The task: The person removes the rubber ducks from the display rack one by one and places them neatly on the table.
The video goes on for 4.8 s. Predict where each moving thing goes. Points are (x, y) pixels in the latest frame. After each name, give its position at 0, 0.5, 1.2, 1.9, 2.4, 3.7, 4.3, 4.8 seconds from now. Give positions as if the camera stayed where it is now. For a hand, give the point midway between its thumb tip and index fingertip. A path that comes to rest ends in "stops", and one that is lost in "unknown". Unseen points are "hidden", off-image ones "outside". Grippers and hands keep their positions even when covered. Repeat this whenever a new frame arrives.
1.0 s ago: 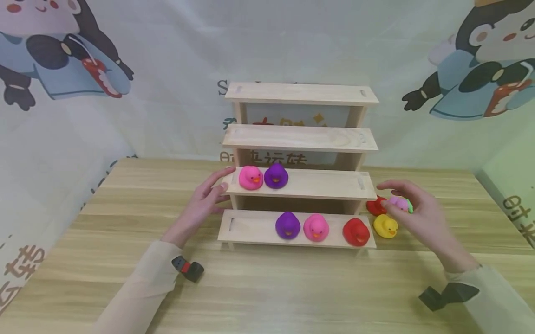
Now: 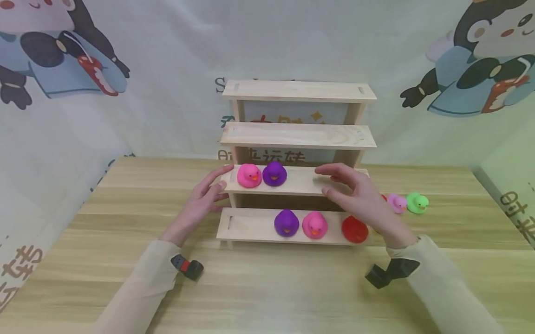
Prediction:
purple rubber duck: (274, 174) (274, 174) (274, 174) (273, 176) (278, 179) (310, 183) (329, 182) (347, 181)
right hand: (309, 180) (285, 177) (272, 175) (270, 174) (274, 175) (306, 180) (324, 178) (341, 176)

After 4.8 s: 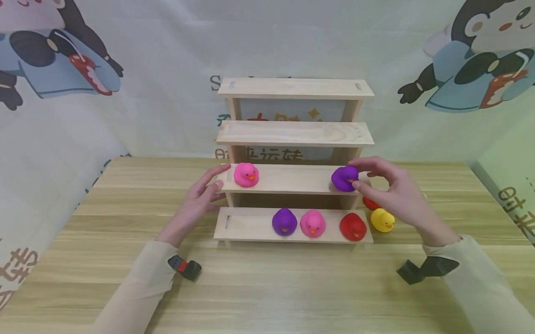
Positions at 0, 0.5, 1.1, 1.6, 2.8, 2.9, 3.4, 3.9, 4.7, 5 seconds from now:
purple rubber duck: (344, 179) (361, 177) (381, 182) (391, 191) (404, 209) (406, 210) (407, 217) (408, 220) stops
right hand: (338, 174) (354, 172) (375, 177) (383, 186) (397, 204) (397, 205) (400, 213) (399, 216) (397, 212) (394, 209)

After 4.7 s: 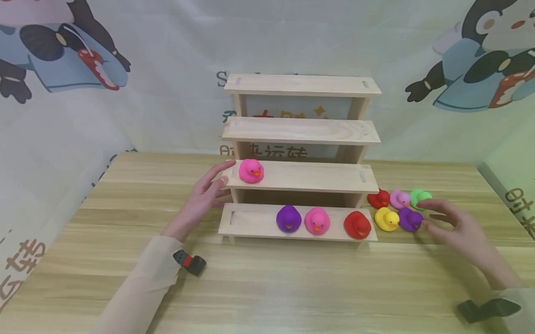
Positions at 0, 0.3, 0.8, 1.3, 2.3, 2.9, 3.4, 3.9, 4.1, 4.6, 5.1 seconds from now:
pink rubber duck: (251, 171) (251, 171) (251, 171) (251, 171) (251, 171) (251, 171) (251, 171) (250, 172) (251, 171) (253, 174) (270, 176)
left hand: (228, 168) (228, 168) (228, 168) (228, 168) (228, 168) (228, 167) (228, 168) (228, 168) (228, 168) (227, 168) (214, 175)
right hand: (402, 212) (399, 209) (375, 204) (362, 191) (323, 182) (297, 178) (272, 176) (252, 167) (248, 167) (249, 171) (265, 174)

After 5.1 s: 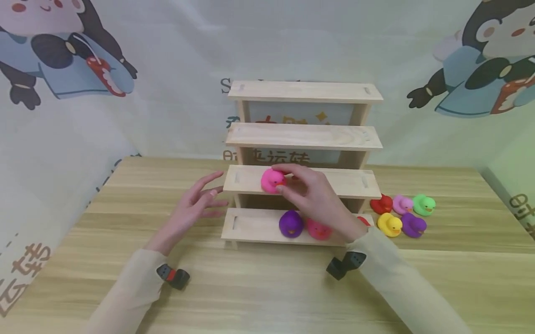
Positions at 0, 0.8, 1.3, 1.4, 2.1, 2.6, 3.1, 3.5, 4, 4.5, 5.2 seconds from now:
pink rubber duck: (273, 181) (321, 181) (348, 182) (358, 180) (414, 180) (437, 191) (440, 208) (439, 215) (436, 223) stops
left hand: (218, 179) (216, 197) (223, 212) (224, 213) (232, 222) stops
right hand: (268, 178) (314, 179) (342, 180) (351, 178) (404, 179) (425, 188) (428, 204) (427, 212) (425, 219) (422, 222) (419, 213)

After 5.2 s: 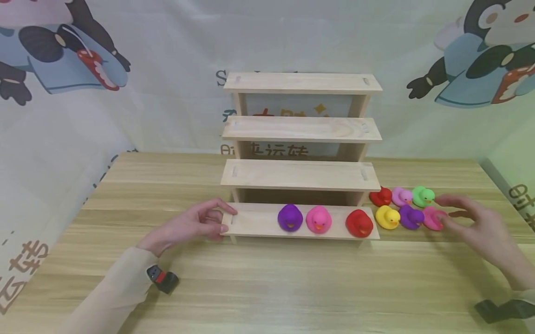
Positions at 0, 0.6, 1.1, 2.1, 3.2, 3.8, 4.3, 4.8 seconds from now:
red rubber duck: (359, 224) (359, 224) (359, 224) (359, 224) (366, 222) (381, 224) (390, 227) (395, 236)
right hand: (418, 206) (399, 208) (385, 208) (353, 217) (354, 218) (368, 220) (378, 223) (382, 231)

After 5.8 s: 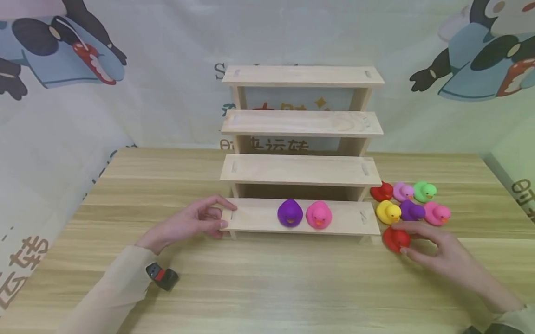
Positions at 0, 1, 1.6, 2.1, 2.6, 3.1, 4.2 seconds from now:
pink rubber duck: (318, 215) (318, 215) (318, 215) (318, 215) (318, 215) (318, 215) (337, 210)
right hand: (381, 235) (386, 231) (379, 229) (374, 224) (346, 218) (319, 212) (332, 207)

